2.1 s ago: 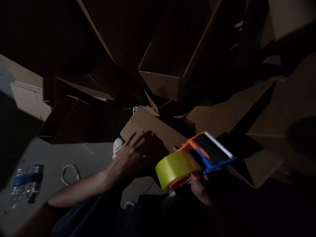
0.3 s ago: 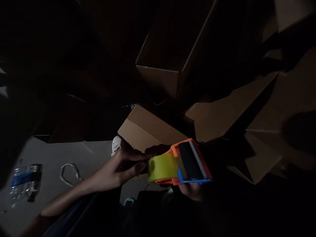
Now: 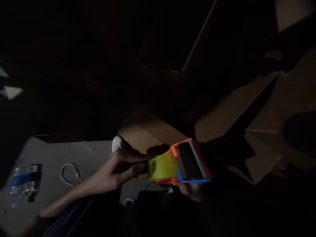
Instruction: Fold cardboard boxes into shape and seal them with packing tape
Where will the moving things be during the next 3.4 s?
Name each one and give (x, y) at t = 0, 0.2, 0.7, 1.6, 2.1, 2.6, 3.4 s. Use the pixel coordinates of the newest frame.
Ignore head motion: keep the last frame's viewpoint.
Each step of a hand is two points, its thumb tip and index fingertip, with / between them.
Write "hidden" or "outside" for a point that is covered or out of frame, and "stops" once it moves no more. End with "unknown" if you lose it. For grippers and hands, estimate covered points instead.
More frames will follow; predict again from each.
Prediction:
orange and blue tape dispenser with yellow tape: (176, 164) (175, 164) (168, 163) (163, 162) stops
left hand: (143, 165)/(155, 156) (144, 163)/(155, 157) (150, 157)/(149, 156) (144, 154)/(151, 150) (139, 156)/(147, 152) (140, 155)/(146, 152) (135, 156)/(147, 151)

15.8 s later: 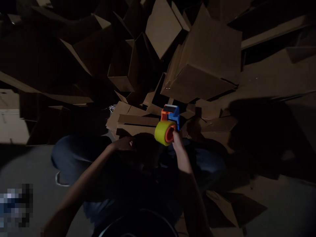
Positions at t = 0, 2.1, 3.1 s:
orange and blue tape dispenser with yellow tape: (168, 126) (163, 141) (164, 143)
left hand: (135, 150)/(138, 146) (160, 156)/(156, 141) (156, 156)/(154, 154)
right hand: (171, 126)/(168, 126) (162, 143)/(154, 143) (164, 143)/(161, 146)

